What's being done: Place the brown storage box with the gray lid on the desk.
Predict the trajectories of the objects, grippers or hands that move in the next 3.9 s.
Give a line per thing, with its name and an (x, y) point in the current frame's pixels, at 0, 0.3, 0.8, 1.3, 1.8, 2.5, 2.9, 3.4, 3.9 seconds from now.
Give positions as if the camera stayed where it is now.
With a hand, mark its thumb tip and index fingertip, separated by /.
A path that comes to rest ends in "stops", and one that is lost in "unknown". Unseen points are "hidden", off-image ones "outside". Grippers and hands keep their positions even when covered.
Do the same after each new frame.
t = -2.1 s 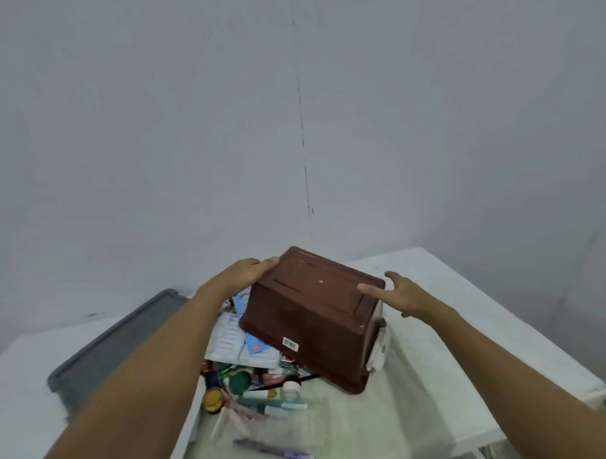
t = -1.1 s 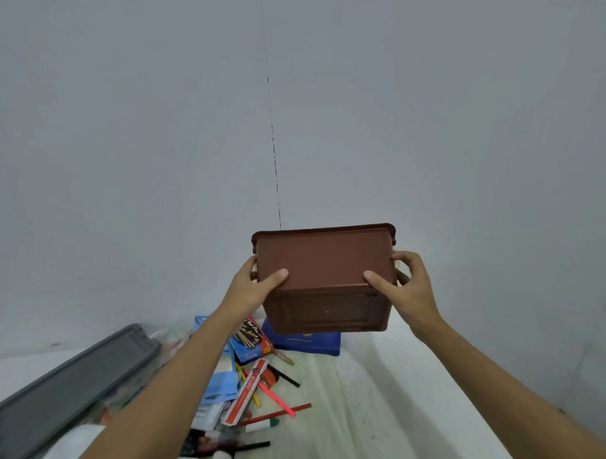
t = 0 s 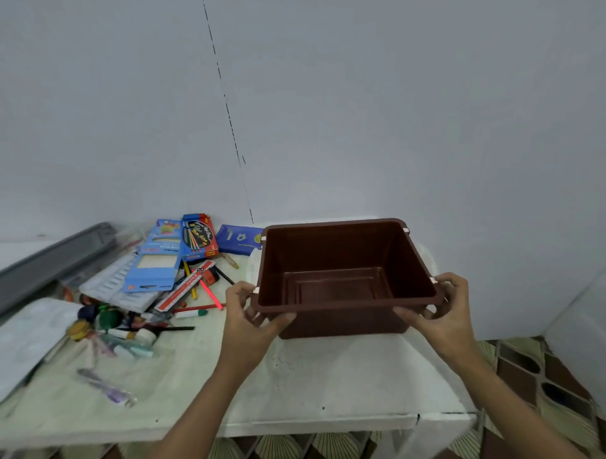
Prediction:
brown storage box: (343, 277) (333, 256) (329, 240) (331, 231) stops
gray lid: (52, 265) (52, 265) (52, 265) (52, 265) (76, 271) (103, 189) (186, 164) (300, 258) (349, 346)
left hand: (292, 318)/(261, 288) (294, 278)/(262, 244) (285, 253)/(251, 224) (95, 250)/(81, 239) outside outside outside/(46, 173) (154, 296)/(168, 237) (263, 415)/(246, 323)
right hand: (399, 316)/(429, 276) (384, 270)/(407, 241) (367, 250)/(396, 209) (136, 252)/(154, 213) (65, 253)/(93, 226) (68, 180)/(111, 171) (166, 106)/(206, 134) (301, 317)/(330, 236) (396, 455)/(403, 347)

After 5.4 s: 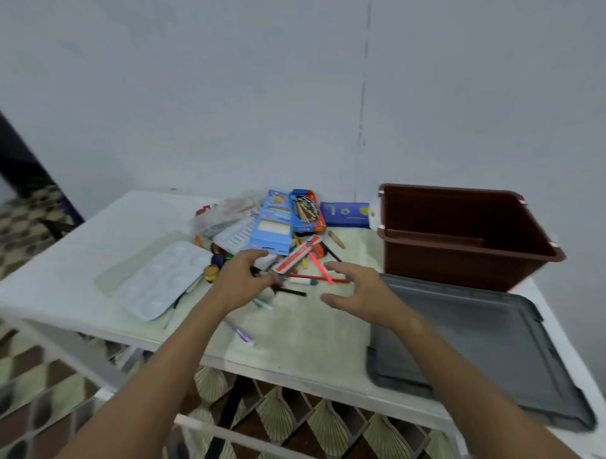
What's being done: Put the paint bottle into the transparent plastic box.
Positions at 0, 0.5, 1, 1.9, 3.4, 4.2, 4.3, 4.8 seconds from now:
white palette with round wells: (163, 278) (163, 279) (162, 280) (56, 242) (105, 243) stops
white rectangular slotted palette: (237, 237) (237, 237) (228, 233) (93, 207) (141, 209) stops
light blue pencil box: (274, 223) (274, 223) (274, 223) (274, 223) (274, 223) (261, 220) (247, 210) (78, 219)
red, blue and black pencil box: (307, 210) (307, 210) (307, 210) hidden (294, 205) (287, 200) (271, 187) (132, 188)
left hand: (276, 274)/(268, 251) (155, 270)/(139, 256) (153, 274)/(136, 263) (42, 240)/(24, 244) (246, 210)/(236, 214) (251, 213)/(251, 215) (236, 206)/(234, 206) (63, 221)/(62, 222)
right hand: (321, 298)/(323, 262) (210, 249)/(218, 226) (220, 246)/(229, 241) (112, 213)/(110, 210) (283, 210)/(300, 200) (277, 218)/(297, 199) (262, 211)/(280, 188) (130, 214)/(147, 191)

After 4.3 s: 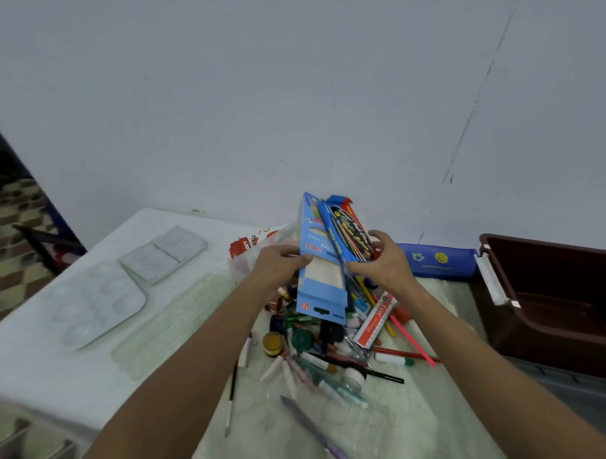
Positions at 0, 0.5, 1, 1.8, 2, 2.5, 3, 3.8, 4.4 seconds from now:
light blue pencil box: (321, 260) (100, 265) (84, 305) stops
red, blue and black pencil box: (350, 232) (173, 224) (144, 252) (152, 264) stops
dark blue pencil pouch: (436, 261) (436, 261) (436, 261) (436, 261) (436, 261) (428, 262) (421, 253) (174, 220) (158, 250)
clear plastic cover: (336, 412) (336, 412) (336, 412) (336, 412) (336, 412) (332, 419) (332, 367) (60, 285) (84, 295)
left hand: (311, 257)/(305, 255) (80, 271)/(77, 269) (60, 311)/(50, 318) (279, 276)/(274, 265) (313, 297)/(309, 281) (308, 416)/(324, 352) (299, 387)/(315, 328) (83, 282)/(48, 294) (104, 296)/(57, 301)
right hand: (347, 266)/(365, 235) (172, 263)/(190, 229) (141, 283)/(162, 250) (339, 271)/(354, 246) (387, 281)/(399, 260) (410, 283)/(415, 261) (411, 256)/(409, 253) (171, 194)/(173, 198) (145, 270)/(153, 259)

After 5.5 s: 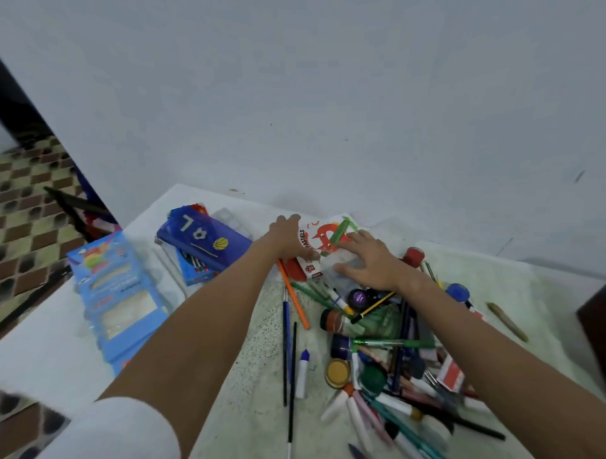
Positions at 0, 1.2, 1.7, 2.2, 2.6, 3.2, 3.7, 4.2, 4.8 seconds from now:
red and white oil pastel box: (320, 241) (253, 244) (241, 244) stops
transparent plastic box: (365, 251) (354, 241) (496, 295) outside outside outside outside stops
yellow paint bottle: (338, 373) (338, 373) (338, 373) (338, 373) (338, 373) (338, 373) (338, 373) (344, 374) (391, 445)
white paint bottle: (436, 431) (436, 431) (436, 431) (436, 431) (436, 431) (436, 431) (436, 431) (465, 415) outside
left hand: (319, 256)/(297, 221) (266, 232)/(251, 215) (402, 319)/(385, 233) outside/(426, 433) outside outside/(380, 424) (350, 397)/(323, 346) (357, 393)/(345, 362) outside/(392, 443)
right hand: (332, 269)/(333, 241) (341, 270)/(349, 210) (568, 324)/(542, 260) outside outside outside (490, 452)/(486, 411) (445, 416)/(456, 405) outside/(411, 438)

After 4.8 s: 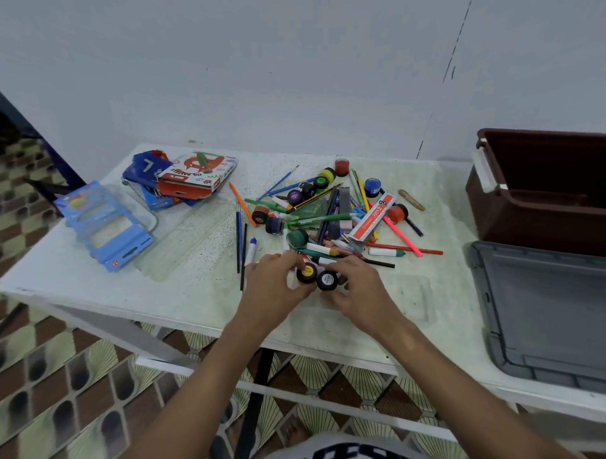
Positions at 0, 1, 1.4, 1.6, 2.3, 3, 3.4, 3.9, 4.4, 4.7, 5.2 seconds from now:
dark blue paint bottle: (274, 225) (274, 225) (274, 225) (272, 224) (284, 268) (302, 296) stops
teal green paint bottle: (297, 238) (297, 238) (297, 238) (298, 239) (320, 265) (325, 298) stops
brown paint bottle: (260, 215) (260, 215) (260, 215) (260, 215) (260, 215) (260, 215) (260, 215) (260, 212) (268, 209) (318, 254) (346, 275)
purple paint bottle: (295, 197) (295, 197) (295, 197) (295, 197) (295, 197) (295, 197) (295, 197) (294, 196) (301, 192) (351, 254) (373, 280)
left hand: (316, 285)/(305, 269) (311, 287)/(305, 275) (265, 228)/(267, 208) (272, 234)/(275, 207) (295, 279)/(291, 256) (314, 307)/(308, 277) (281, 249)/(273, 235) (274, 216)/(252, 205) (280, 214)/(275, 205) (326, 265)/(325, 244) (355, 283)/(351, 265)
right hand: (324, 290)/(319, 266) (323, 291)/(318, 265) (299, 241)/(302, 219) (301, 246)/(298, 221) (311, 278)/(310, 253) (312, 315)/(318, 278) (314, 257)/(318, 241) (287, 202)/(298, 196) (296, 199)/(300, 191) (347, 266)/(347, 243) (368, 291)/(366, 270)

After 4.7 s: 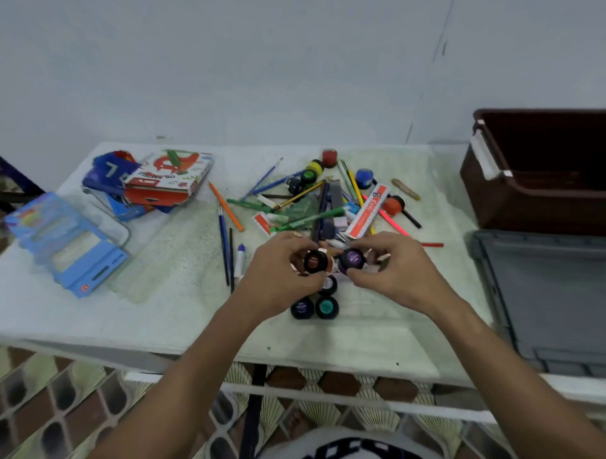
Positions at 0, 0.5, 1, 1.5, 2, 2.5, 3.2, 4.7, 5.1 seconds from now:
brown paint bottle: (315, 261) (347, 281) (351, 285) stops
purple paint bottle: (352, 259) (376, 284) stops
black paint bottle: (294, 185) (294, 185) (294, 185) (294, 185) (294, 185) (294, 181) (293, 184) (348, 304) (348, 305)
orange paint bottle: (393, 205) (393, 205) (393, 205) (393, 205) (393, 205) (394, 203) (392, 211) (373, 305) (373, 305)
left hand: (326, 274)/(322, 250) (358, 290)/(352, 270) (346, 311)/(320, 298) (340, 308)/(336, 304) (333, 308)/(336, 311) (301, 182)/(293, 173) (300, 189)/(295, 178) (362, 317)/(343, 283) (353, 313)/(352, 285)
right hand: (349, 273)/(346, 246) (372, 297)/(368, 273) (371, 300)/(374, 273) (372, 298)/(373, 270) (372, 295)/(374, 268) (381, 204)/(393, 181) (376, 220)/(391, 204) (369, 323)/(373, 294) (374, 322)/(371, 296)

